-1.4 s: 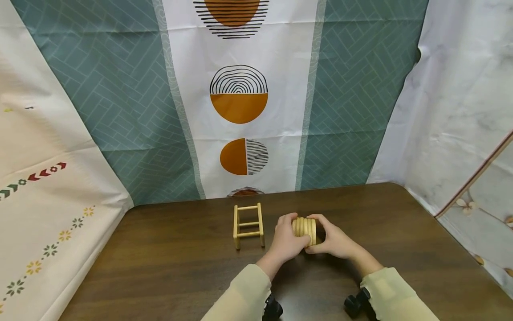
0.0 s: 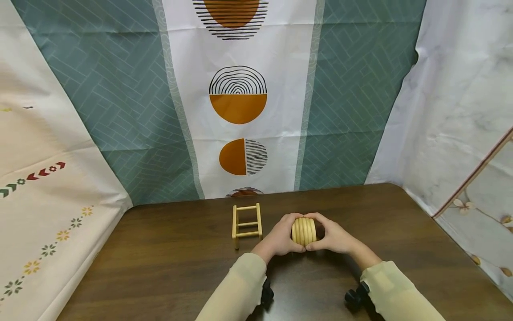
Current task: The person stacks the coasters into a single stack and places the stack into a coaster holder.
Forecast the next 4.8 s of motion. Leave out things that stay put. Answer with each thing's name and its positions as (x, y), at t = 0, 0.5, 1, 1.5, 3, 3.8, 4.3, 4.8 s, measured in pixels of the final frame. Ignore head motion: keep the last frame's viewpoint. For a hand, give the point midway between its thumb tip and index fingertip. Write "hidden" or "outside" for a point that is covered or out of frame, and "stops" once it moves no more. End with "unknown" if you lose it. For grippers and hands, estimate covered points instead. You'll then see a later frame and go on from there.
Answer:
stack of round wooden coasters: (304, 231) (300, 230) (293, 224) (287, 219) (255, 211) (246, 213) (246, 216) (251, 219)
wooden coaster holder rack: (247, 225) (247, 225) (247, 225) (247, 225) (247, 225) (247, 225) (247, 232) (252, 235)
left hand: (302, 232) (299, 232) (293, 227) (286, 222) (255, 213) (245, 214) (246, 217) (250, 220)
right hand: (302, 233) (299, 231) (292, 226) (285, 221) (254, 210) (244, 212) (245, 216) (249, 220)

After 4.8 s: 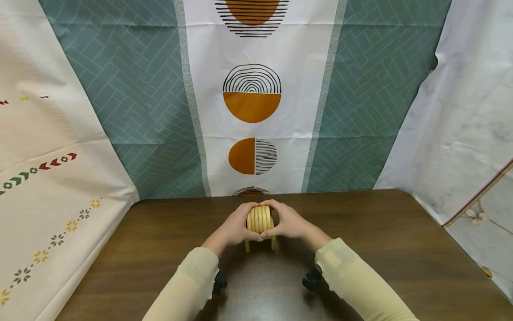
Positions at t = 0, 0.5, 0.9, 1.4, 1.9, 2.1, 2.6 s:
stack of round wooden coasters: (260, 219) (268, 219) (278, 218) (284, 219) stops
wooden coaster holder rack: (261, 235) (268, 235) (278, 234) (284, 234) stops
left hand: (259, 220) (267, 220) (277, 219) (283, 219) stops
right hand: (258, 220) (266, 220) (277, 218) (282, 218) (282, 215) stops

